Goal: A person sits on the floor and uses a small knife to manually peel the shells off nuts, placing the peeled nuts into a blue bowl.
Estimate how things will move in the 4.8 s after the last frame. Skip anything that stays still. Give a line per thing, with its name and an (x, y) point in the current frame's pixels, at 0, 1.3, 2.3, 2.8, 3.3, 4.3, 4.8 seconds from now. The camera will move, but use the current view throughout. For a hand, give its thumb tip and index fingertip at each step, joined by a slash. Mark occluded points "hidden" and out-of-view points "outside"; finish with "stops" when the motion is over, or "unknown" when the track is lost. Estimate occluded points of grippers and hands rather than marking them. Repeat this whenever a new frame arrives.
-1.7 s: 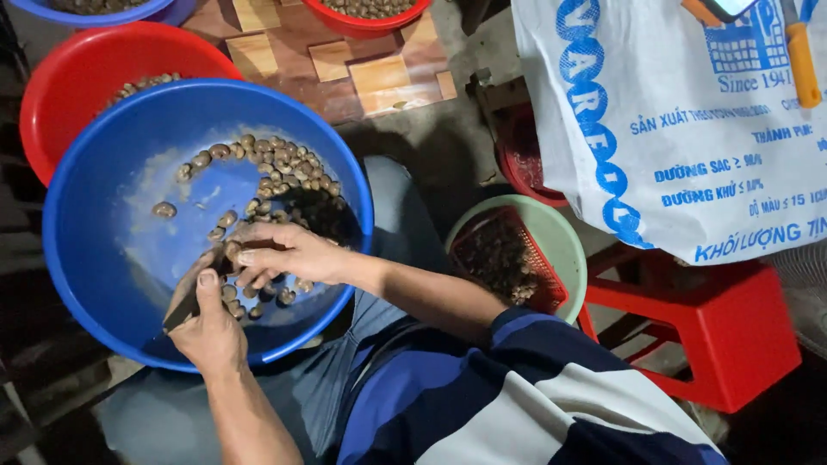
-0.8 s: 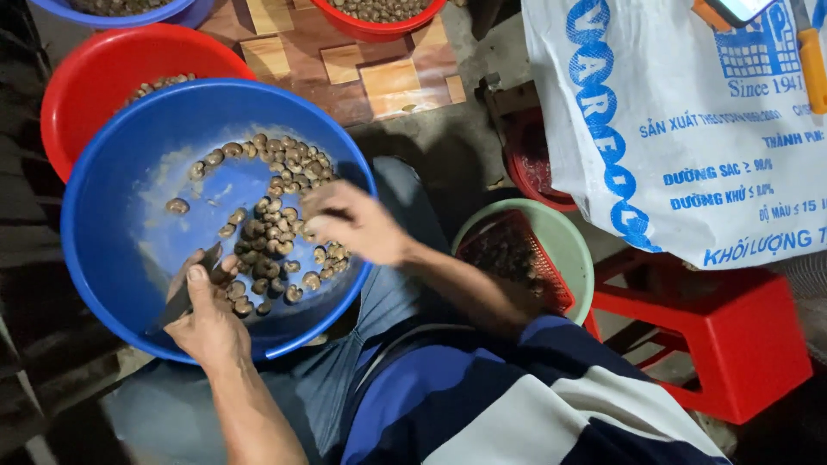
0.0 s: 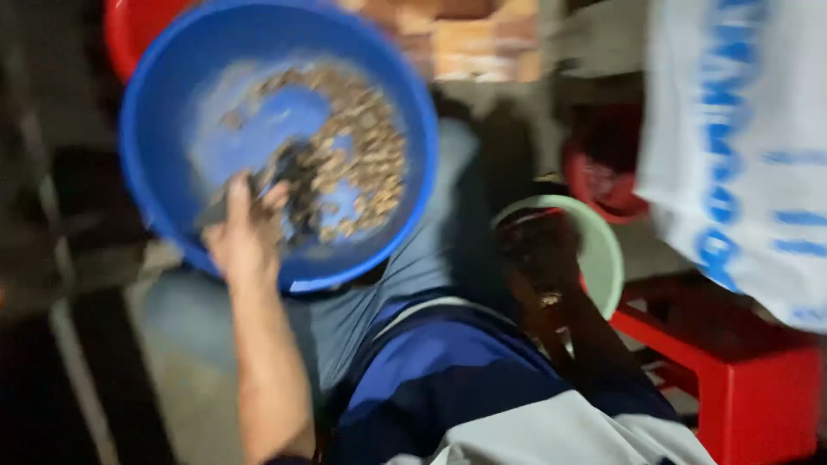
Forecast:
small dark knife: (233, 201) (205, 192) (259, 198) (258, 199) (254, 202) (258, 207) (258, 208)
left hand: (230, 178)/(243, 178) (214, 168)/(221, 159) (282, 178)/(287, 167) (279, 181)/(285, 169) (277, 183)/(284, 173) stops
right hand: (562, 216)/(565, 208) (305, 178)/(298, 178) (313, 175)/(310, 159) (313, 174)/(305, 157) (318, 180)/(307, 159) (319, 187)/(321, 173) (317, 184)/(316, 161)

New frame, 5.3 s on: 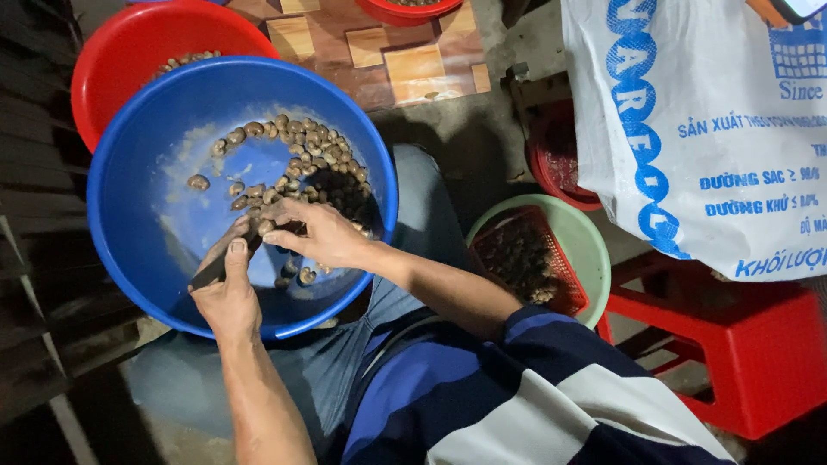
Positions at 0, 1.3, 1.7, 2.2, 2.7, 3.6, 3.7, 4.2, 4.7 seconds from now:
left hand: (230, 244)/(237, 233) (241, 243)/(254, 227) (257, 243)/(261, 234) (235, 252)/(241, 237) (231, 250)/(234, 235) (236, 249)/(239, 233) (234, 248)/(238, 233) (234, 247)/(235, 232) (239, 249)/(242, 232)

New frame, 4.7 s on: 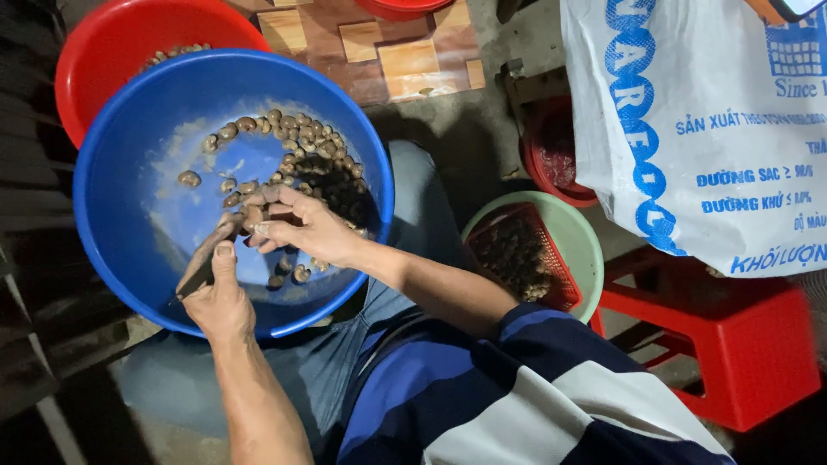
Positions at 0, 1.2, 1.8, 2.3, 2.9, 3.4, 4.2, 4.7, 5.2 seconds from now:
small dark knife: (203, 270) (181, 258) (176, 260) (204, 263) stops
left hand: (225, 242)/(229, 225) (194, 240)/(191, 222) (196, 236)/(195, 222) (220, 236)/(221, 223) (230, 239)/(231, 225) (222, 240)/(224, 225) (222, 247)/(225, 231) (216, 248)/(219, 232) (227, 242)/(225, 234)
right hand: (263, 223)/(248, 195) (493, 194)/(491, 175) (278, 223)/(277, 222) (263, 219)/(254, 205) (268, 221)/(250, 205) (269, 223)/(250, 205) (264, 230)/(249, 208) (263, 231)/(246, 211) (268, 222)/(250, 204)

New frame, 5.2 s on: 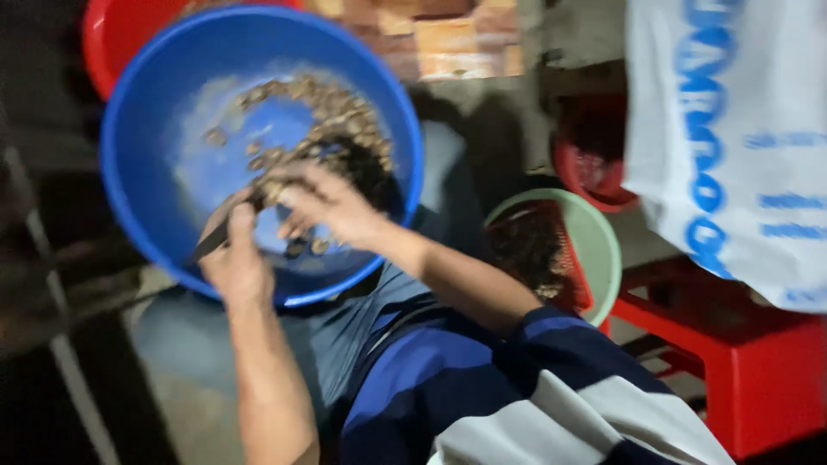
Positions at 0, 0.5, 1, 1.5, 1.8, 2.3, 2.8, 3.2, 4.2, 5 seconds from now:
small dark knife: (222, 230) (241, 223) (233, 221) (240, 224) (227, 237) (228, 235) (228, 240) (232, 240) (223, 238) (216, 229)
brown cashew nut: (271, 191) (288, 171) (286, 178) (289, 182) (281, 192) (279, 190) (282, 194) (283, 192) (317, 187) hidden
left hand: (248, 207)/(246, 198) (260, 203)/(268, 186) (251, 205)/(259, 186) (260, 207)/(267, 191) (256, 211)/(258, 202) (252, 213)/(252, 199) (257, 213)/(259, 197) (263, 214)/(267, 201) (243, 215)/(247, 200) (241, 209)/(237, 200)
right hand: (292, 191)/(274, 170) (299, 172)/(285, 161) (299, 180)/(282, 163) (293, 194)/(286, 168) (293, 195)/(284, 172) (294, 193)/(275, 173) (292, 198)/(274, 171) (294, 200)/(272, 169) (337, 191)/(319, 162) (532, 213)/(535, 206)

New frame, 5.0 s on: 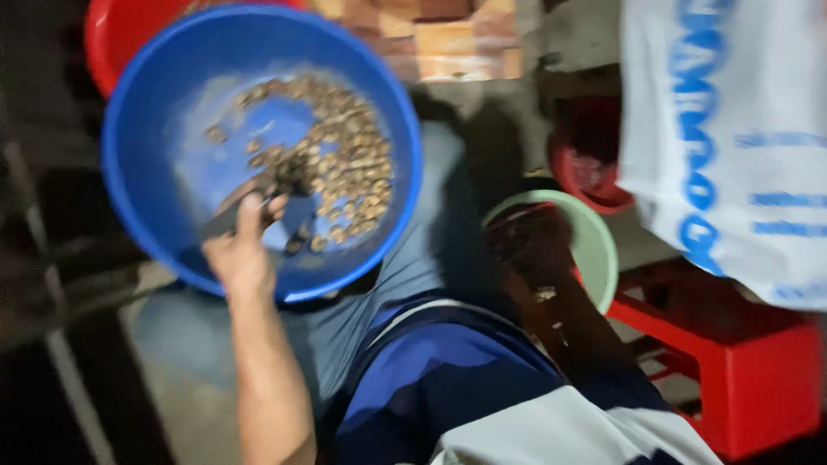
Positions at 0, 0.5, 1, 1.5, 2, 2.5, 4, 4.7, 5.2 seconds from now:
small dark knife: (230, 216) (239, 207) (231, 212) (235, 212) (245, 218) stops
left hand: (256, 198)/(251, 188) (261, 190)/(261, 174) (254, 193)/(251, 182) (249, 193)/(251, 181) (266, 195)/(268, 182) (273, 195)/(271, 186) (269, 197)/(278, 182) stops
right hand: (541, 216)/(544, 209) (369, 151)/(379, 151) (318, 180)/(321, 190) (294, 185)/(291, 172) (303, 186)/(289, 166) (304, 183)/(290, 161) (309, 188)/(305, 161) (298, 200)/(306, 166) (301, 190)/(291, 189)

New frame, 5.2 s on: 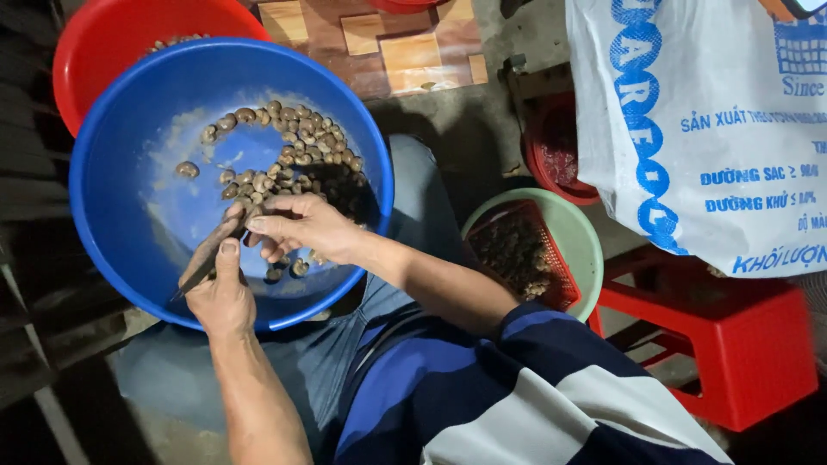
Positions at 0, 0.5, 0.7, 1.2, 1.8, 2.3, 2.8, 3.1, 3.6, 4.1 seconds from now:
small dark knife: (208, 261) (194, 263) (178, 275) (197, 270) (209, 257) (211, 258) (219, 257) (217, 261) (209, 262) (215, 258)
left hand: (231, 239)/(233, 222) (215, 240)/(214, 227) (198, 246)/(196, 237) (208, 241)/(211, 232) (221, 241)/(219, 227) (225, 240)/(226, 226) (236, 238)/(236, 227) (238, 238)/(239, 225) (229, 240)/(227, 229) (242, 232)/(240, 220)
right hand: (261, 223)/(251, 223) (279, 224)/(268, 220) (404, 184)/(402, 175) (527, 233)/(540, 223) (311, 209)/(297, 188) (306, 220)/(302, 212) (274, 229)/(265, 207) (266, 228)/(256, 209) (262, 224)/(248, 213) (271, 216)/(259, 203)

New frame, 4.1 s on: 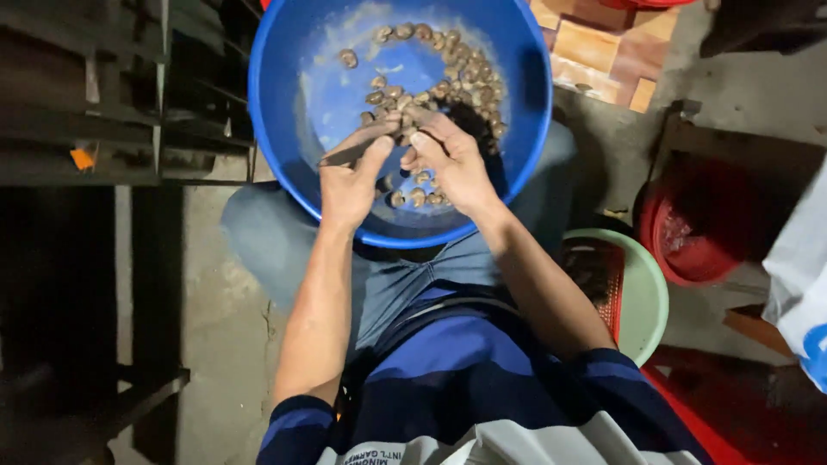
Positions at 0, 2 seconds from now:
small dark knife: (354, 150) (316, 143)
left hand: (389, 138)/(392, 126) (338, 126)/(339, 107)
right hand: (418, 136)/(413, 118) (612, 236)/(612, 234)

